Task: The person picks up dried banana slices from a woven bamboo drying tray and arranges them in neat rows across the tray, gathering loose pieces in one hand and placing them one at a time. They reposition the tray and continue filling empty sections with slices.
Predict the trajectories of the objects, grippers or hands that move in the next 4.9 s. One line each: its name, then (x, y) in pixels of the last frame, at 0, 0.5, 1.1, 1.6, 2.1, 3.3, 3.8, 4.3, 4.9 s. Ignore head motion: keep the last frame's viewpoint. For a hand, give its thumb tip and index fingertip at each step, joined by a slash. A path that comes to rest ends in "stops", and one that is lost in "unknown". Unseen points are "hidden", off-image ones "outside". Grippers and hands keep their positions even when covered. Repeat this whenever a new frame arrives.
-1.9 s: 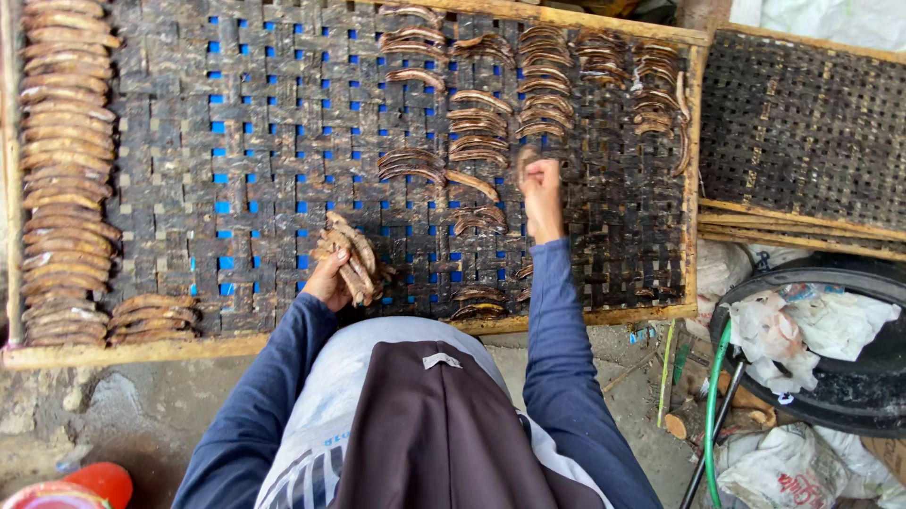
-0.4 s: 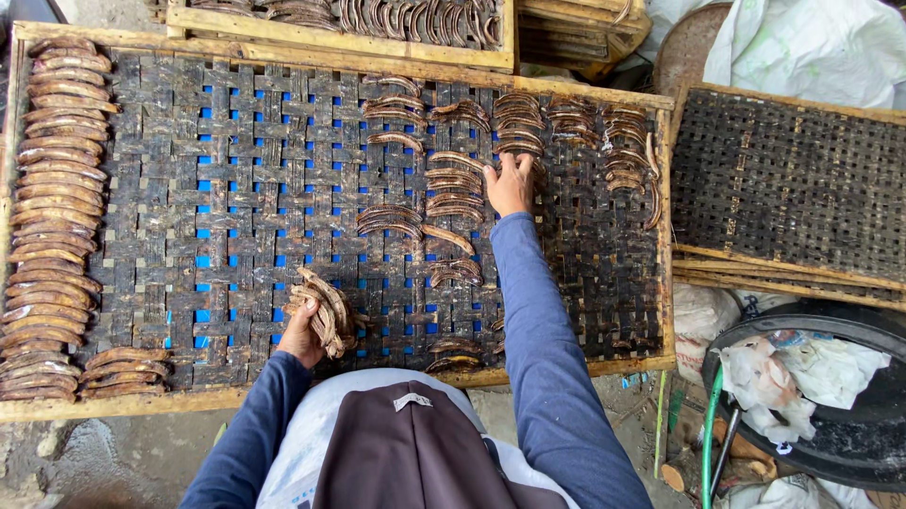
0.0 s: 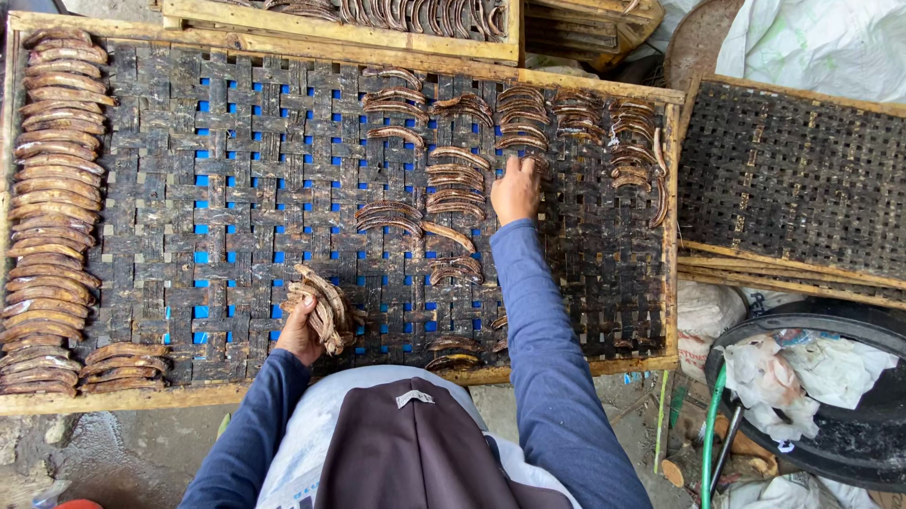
few pale dried banana slices: (521, 164) (547, 180) (306, 270) hidden hidden hidden hidden hidden hidden
right hand: (501, 178)/(515, 159) (547, 183)/(557, 183) (330, 284)/(340, 279) (323, 316)/(328, 306) (321, 332)/(318, 318) (461, 179)/(457, 171) (464, 160)/(461, 145) (502, 123)/(523, 116) (523, 95)/(526, 73)

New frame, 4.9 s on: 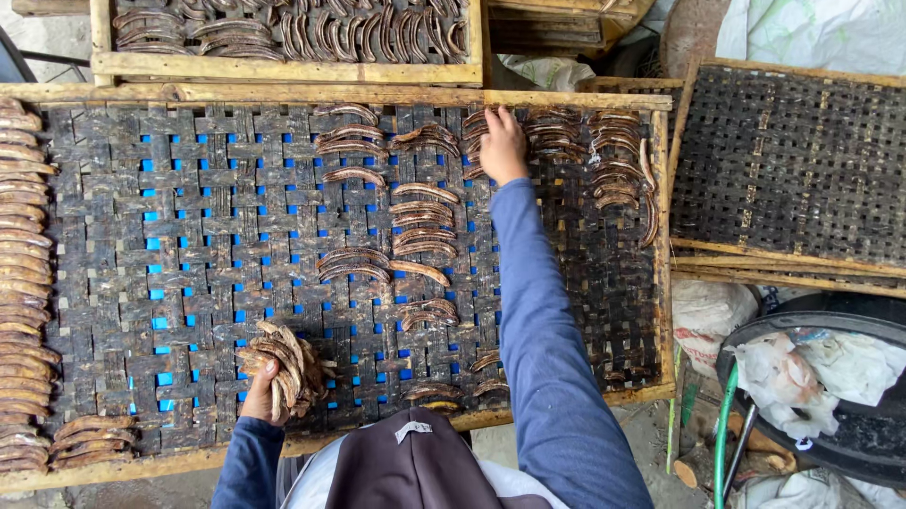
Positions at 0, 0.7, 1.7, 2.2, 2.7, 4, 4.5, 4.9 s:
large bunch of dried banana slices: (286, 368) (286, 368) (290, 369) (289, 369) (218, 430) (101, 469) (116, 366) (142, 355)
left hand: (273, 357)/(289, 345) (273, 358)/(287, 342) (274, 353)/(287, 340) (274, 355)/(289, 338) (223, 399)/(256, 384) (63, 467)/(125, 426) (86, 345)/(140, 324) (105, 333)/(162, 315)
right hand: (485, 127)/(486, 103) (488, 179)/(492, 171) (627, 160)/(636, 148) (517, 210)/(521, 202) (203, 452)/(200, 413) (142, 415)/(136, 401) (236, 247)/(231, 231) (243, 67)/(231, 49)

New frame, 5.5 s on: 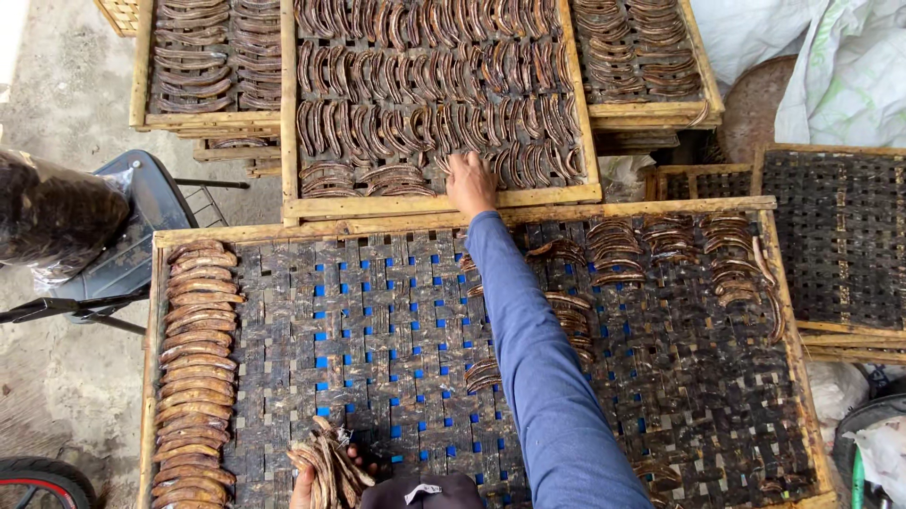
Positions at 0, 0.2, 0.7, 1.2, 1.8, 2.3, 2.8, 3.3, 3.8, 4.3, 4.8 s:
large bunch of dried banana slices: (330, 467) (331, 466) (333, 466) (333, 464) (332, 462) (333, 462) (332, 462) (332, 463) (338, 464) (319, 508) outside
small handful of dried banana slices: (464, 165) (480, 161) (501, 161) (514, 156) (548, 157) (559, 156) (568, 155) (611, 148) (400, 298) hidden hidden
left hand: (305, 454)/(338, 430) (307, 456)/(339, 429) (308, 456)/(340, 431) (307, 455)/(343, 433) (307, 456)/(340, 434) (307, 455)/(340, 432) (307, 455)/(340, 433) (308, 457)/(342, 431) (310, 455)/(350, 428) (328, 494)/(346, 463) outside
right hand: (450, 176)/(452, 164) (473, 164)/(471, 151) (489, 165)/(493, 161) (498, 170)/(503, 162) (519, 175)/(546, 162) (547, 152)/(559, 150) (572, 158)/(579, 149) (592, 153)/(609, 144) (395, 328)/(405, 304) outside/(331, 490) outside

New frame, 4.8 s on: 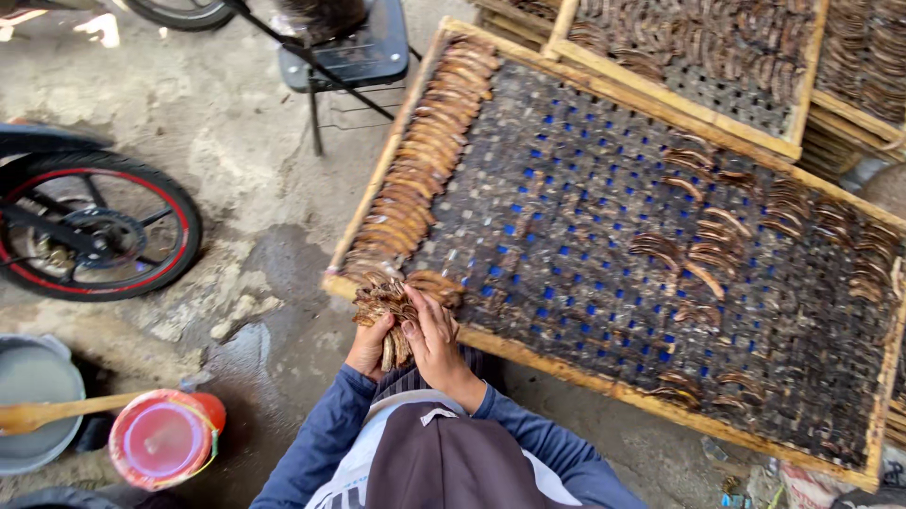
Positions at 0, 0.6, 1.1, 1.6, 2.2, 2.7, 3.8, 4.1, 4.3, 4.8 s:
large bunch of dried banana slices: (385, 314) (267, 297) (235, 183) (192, 73) outside outside outside outside outside hidden
clear plastic bag of dried bananas: (323, 17) (323, 17) (323, 17) (323, 17) (323, 17) outside outside outside outside outside
left hand: (389, 315)/(395, 296) (275, 305)/(294, 286) (251, 197)/(266, 193) (206, 87)/(232, 91) outside outside outside outside outside outside
right hand: (407, 322)/(409, 288) (268, 315)/(276, 267) (230, 180)/(242, 149) (195, 57)/(193, 50) outside outside outside outside outside outside

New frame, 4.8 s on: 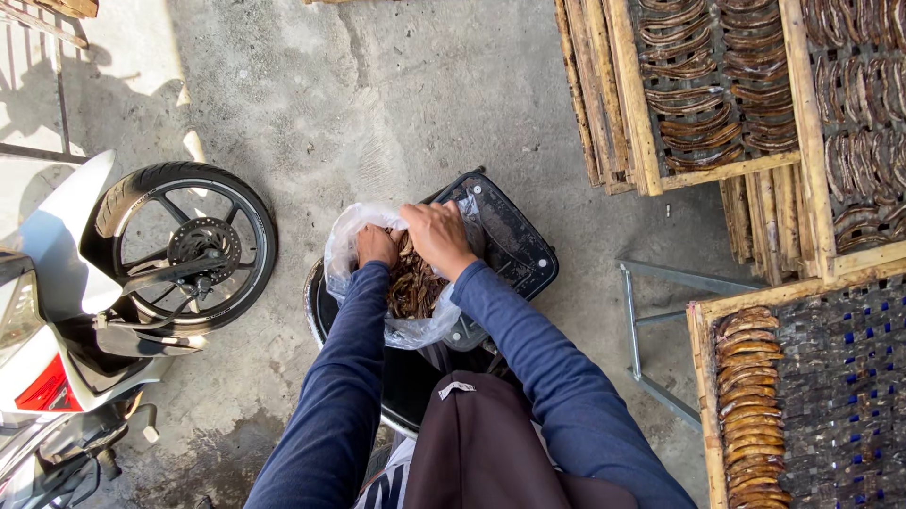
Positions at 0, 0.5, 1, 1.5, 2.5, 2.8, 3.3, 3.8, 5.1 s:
clear plastic bag of dried bananas: (399, 273) (393, 268) (383, 254) (364, 231) (391, 236) stops
left hand: (409, 216)/(381, 212) (435, 247)/(411, 217) (444, 262)/(439, 222) (466, 333)/(461, 318) outside outside outside outside outside
right hand: (407, 214)/(402, 210) (421, 214)/(421, 208) (456, 268)/(456, 227) (634, 462)/(632, 444) outside outside outside outside outside

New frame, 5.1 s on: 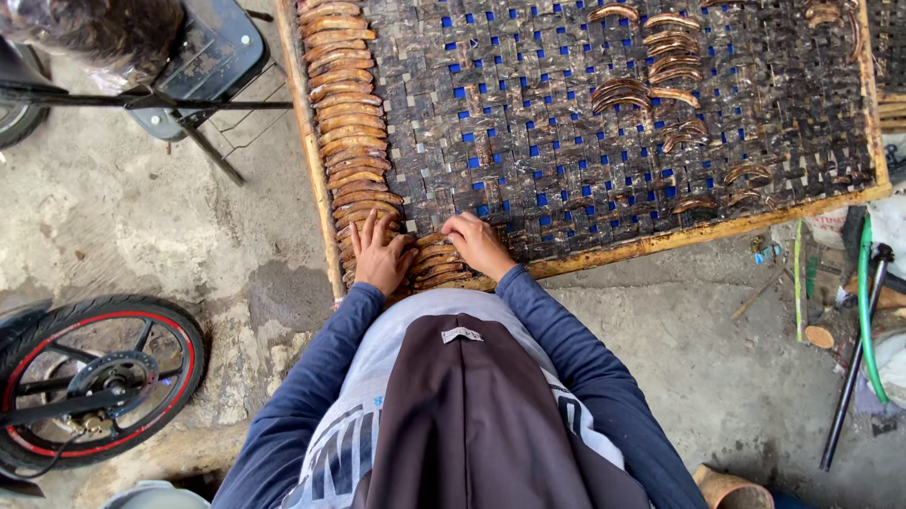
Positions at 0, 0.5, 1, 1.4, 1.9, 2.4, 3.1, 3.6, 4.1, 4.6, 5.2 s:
curved golden dried banana slice: (620, 96) (620, 96) (618, 91) (627, 89) (461, 170) (425, 221) (428, 218) (438, 220) stops
long dried banana slice: (674, 95) (674, 95) (674, 95) (674, 95) (674, 95) (674, 95) (674, 95) (674, 95) (686, 87) (420, 200) (430, 197)
left hand: (414, 251)/(409, 239) (414, 247)/(407, 238) (424, 245)/(418, 236) (422, 246)/(417, 237) (386, 223)/(382, 214) (404, 234)/(401, 227) (404, 232)/(398, 218) (381, 241)/(376, 234) (393, 248)/(389, 244) (390, 234)/(383, 225) (435, 215)/(421, 197)
right hand: (451, 233)/(449, 230) (524, 167)/(526, 164) (595, 87)/(613, 80) (630, 87)/(642, 85) (483, 173)/(489, 168) (451, 222)/(454, 215) (457, 215)/(459, 212) (609, 97)/(619, 86) (678, 80)/(689, 75) (447, 187)/(447, 182) (444, 199)/(435, 189)

